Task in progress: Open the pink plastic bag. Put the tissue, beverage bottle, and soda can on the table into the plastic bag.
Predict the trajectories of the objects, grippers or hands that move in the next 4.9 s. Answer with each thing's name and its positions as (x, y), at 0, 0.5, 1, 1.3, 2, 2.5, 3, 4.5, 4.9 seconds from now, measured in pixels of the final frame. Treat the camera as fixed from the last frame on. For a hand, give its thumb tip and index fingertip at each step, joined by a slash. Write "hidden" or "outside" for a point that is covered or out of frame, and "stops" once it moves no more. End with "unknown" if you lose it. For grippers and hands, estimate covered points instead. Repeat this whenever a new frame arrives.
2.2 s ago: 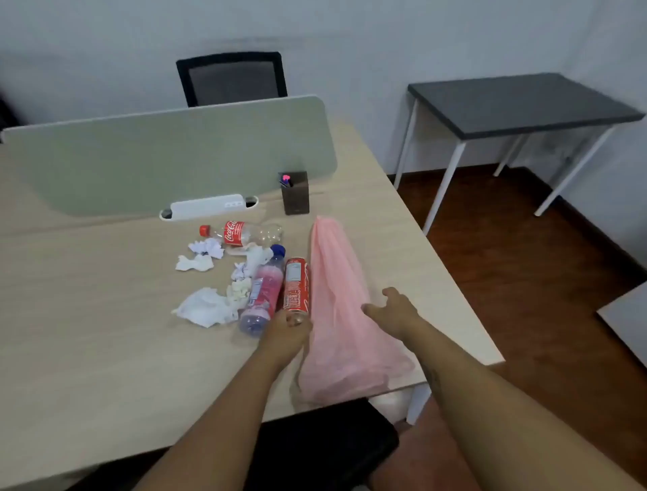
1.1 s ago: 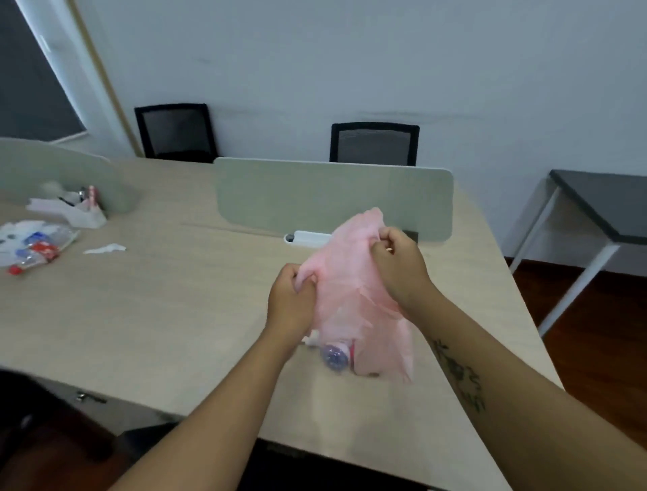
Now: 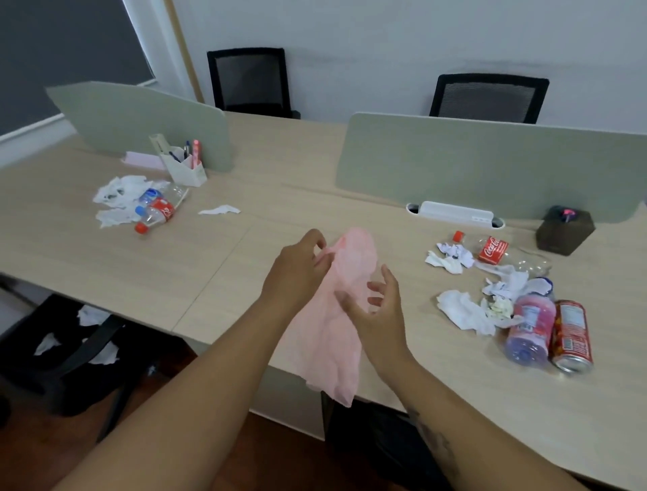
pink plastic bag: (332, 314) (318, 287) (270, 237) (255, 216) (325, 237) (366, 262) (361, 257) (347, 258) (351, 259)
white and cream tissue wad: (475, 311) (475, 311) (475, 311) (475, 311) (475, 311) (460, 307) (476, 314) (499, 370) (467, 359)
left hand: (330, 252)/(324, 252) (316, 229)/(310, 230) (269, 214)/(270, 173) (220, 146)/(217, 147) (306, 187)/(302, 192) (360, 236)/(358, 239) (357, 240)/(359, 242) (357, 243)/(353, 245) (362, 244)/(357, 247)
right hand: (338, 294)/(374, 268) (338, 240)/(335, 239) (321, 202)/(317, 196) (345, 193)/(345, 196) (422, 268)/(430, 272) (441, 311)/(472, 287) (466, 309)/(487, 312) (467, 352)/(538, 373) (461, 359)/(472, 355)

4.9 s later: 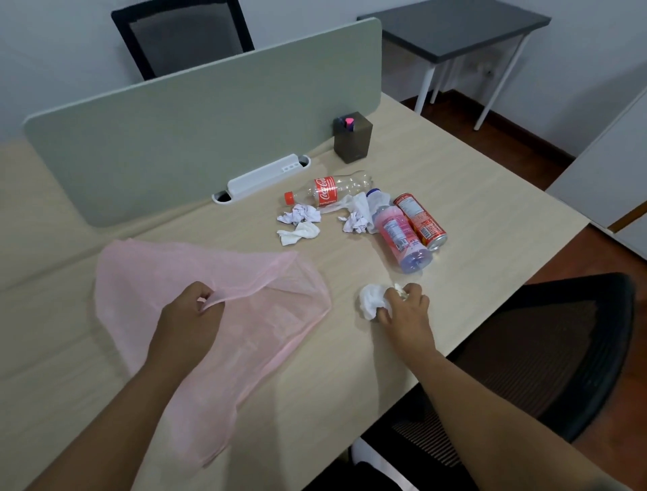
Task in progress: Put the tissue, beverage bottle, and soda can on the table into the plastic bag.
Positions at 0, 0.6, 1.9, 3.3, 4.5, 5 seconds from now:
pink plastic bag: (222, 326) (205, 338) (204, 322) (202, 314) (196, 299) (194, 302)
white and cream tissue wad: (378, 299) (236, 351) stops
pink-label bottle with blue cap: (399, 235) (399, 235) (258, 304) (258, 312) stops
red soda can: (421, 222) (421, 222) (421, 222) (270, 270) (265, 261) (265, 261)
small crumpled white tissues: (299, 224) (299, 224) (299, 224) (299, 224) (298, 228) (221, 328)
left hand: (217, 297)/(216, 306) (217, 269)/(215, 283) (218, 250)/(219, 270) (237, 235)/(232, 255) (205, 226)/(204, 239) (206, 219)/(206, 234)
right hand: (385, 310)/(387, 297) (313, 303)/(322, 268) (260, 330)/(272, 289) (288, 292)/(282, 260) (296, 235)/(300, 215) (314, 231)/(330, 201)

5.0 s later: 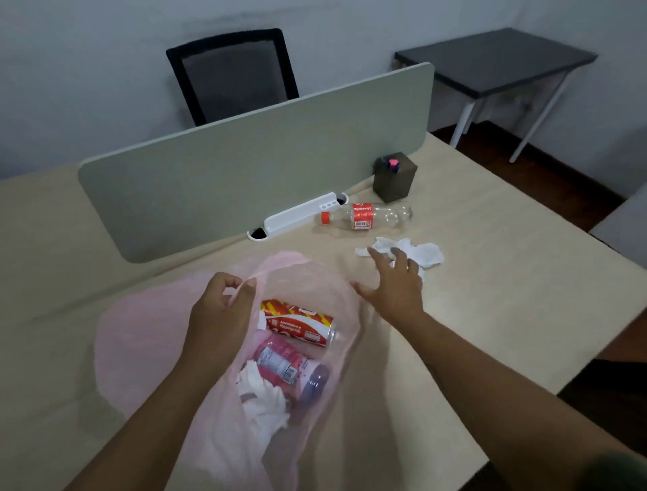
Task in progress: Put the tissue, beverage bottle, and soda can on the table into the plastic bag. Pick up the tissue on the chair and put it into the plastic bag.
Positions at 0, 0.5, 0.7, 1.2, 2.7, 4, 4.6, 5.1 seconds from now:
pink plastic bag: (227, 370) (242, 340) (240, 348) (221, 377) (225, 383) (193, 333) (289, 314) (343, 335)
pink-label bottle with blue cap: (288, 368) (288, 368) (288, 368) (288, 368) (288, 368) (272, 346) (300, 282) hidden
red soda can: (297, 323) (297, 323) (297, 323) (297, 323) (297, 323) (256, 309) (252, 302) hidden
crumpled white tissue bunch: (409, 253) (394, 258) (385, 276) (251, 336) (260, 344) hidden hidden hidden
clear Coca-Cola bottle: (368, 216) (368, 216) (368, 216) (368, 216) (388, 297) hidden hidden hidden
left hand: (246, 276)/(245, 290) (255, 277)/(255, 283) (255, 279)/(255, 283) (207, 273)/(204, 288) (214, 297)/(210, 313) (8, 242)/(28, 278) (159, 236)/(187, 254) (431, 426)/(388, 360)
right hand: (353, 282)/(372, 250) (383, 272)/(389, 264) (390, 288)/(393, 287) (247, 350)/(247, 317) (406, 322)/(424, 303) (352, 265)/(346, 266) (427, 213)/(412, 217) outside/(547, 475)

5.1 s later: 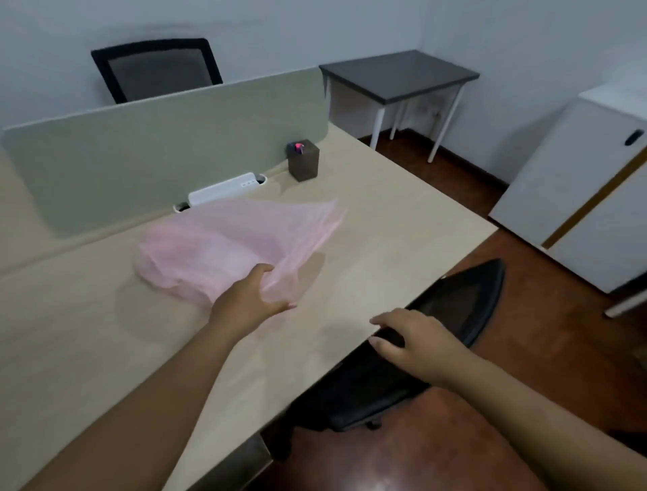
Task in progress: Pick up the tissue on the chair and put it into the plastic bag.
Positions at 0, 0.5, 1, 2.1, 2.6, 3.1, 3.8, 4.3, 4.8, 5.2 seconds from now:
pink plastic bag: (233, 248) (241, 266) (243, 262) hidden hidden hidden hidden hidden hidden (243, 260)
black mesh office chair: (409, 349) (438, 347) (477, 375) (445, 382) stops
left hand: (298, 304)/(273, 271) (273, 322)/(270, 302) (270, 335)/(273, 309) unknown
right hand: (370, 338)/(368, 319) (458, 378)/(452, 393) (554, 378)/(552, 360) unknown

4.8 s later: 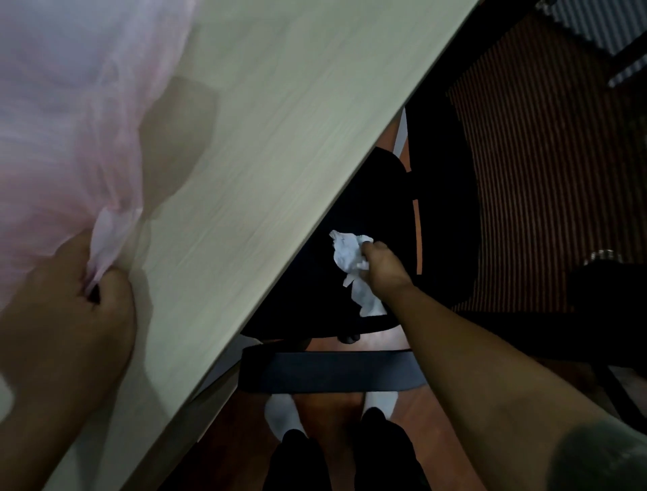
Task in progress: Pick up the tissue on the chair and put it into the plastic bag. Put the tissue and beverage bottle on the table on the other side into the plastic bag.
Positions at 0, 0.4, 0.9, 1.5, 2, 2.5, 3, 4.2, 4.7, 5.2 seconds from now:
pink plastic bag: hidden outside hidden outside (56, 154) outside hidden hidden hidden hidden
black mesh office chair: (450, 238) (450, 238) (450, 238) (450, 238) (450, 238) (450, 238) (450, 238) (495, 194) (435, 234) outside
small white tissue piece: hidden (362, 340) (362, 340) (362, 340) (364, 308) (376, 243) hidden hidden hidden hidden

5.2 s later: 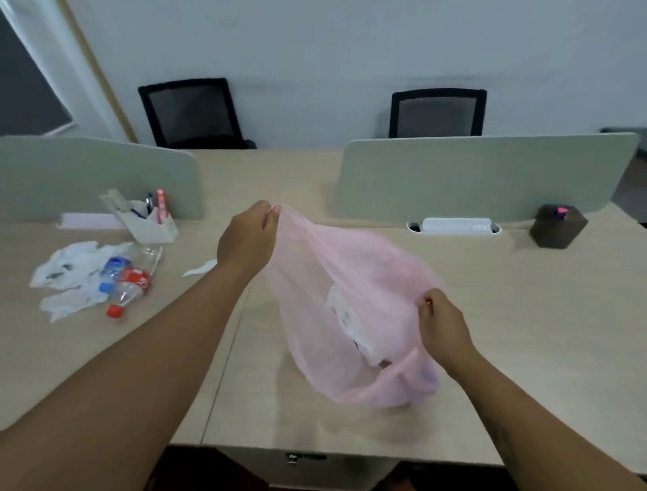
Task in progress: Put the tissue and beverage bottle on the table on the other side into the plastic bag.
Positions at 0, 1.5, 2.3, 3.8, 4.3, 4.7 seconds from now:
pink plastic bag: (359, 309) (258, 262) (252, 269) (235, 274) stops
thin white tissue strip: (200, 268) (168, 246) hidden hidden hidden hidden
clear bottle with red cap and label: (133, 281) (133, 281) (148, 283) (254, 273) stops
clear bottle with blue label: (115, 268) (115, 268) (115, 268) (217, 267) stops
large flat white tissues: (73, 275) (73, 275) (73, 275) (73, 275) (77, 265) (90, 273)
left hand: (271, 205)/(261, 230) (160, 247)/(162, 246) (138, 286)/(117, 276) (194, 270)/(197, 255) (112, 282)/(73, 258) (105, 279)/(100, 281)
right hand: (423, 299)/(419, 309) (280, 232)/(277, 237) (262, 231)/(268, 233) (247, 226)/(246, 237) (226, 246)/(228, 249) (234, 243)/(239, 251)

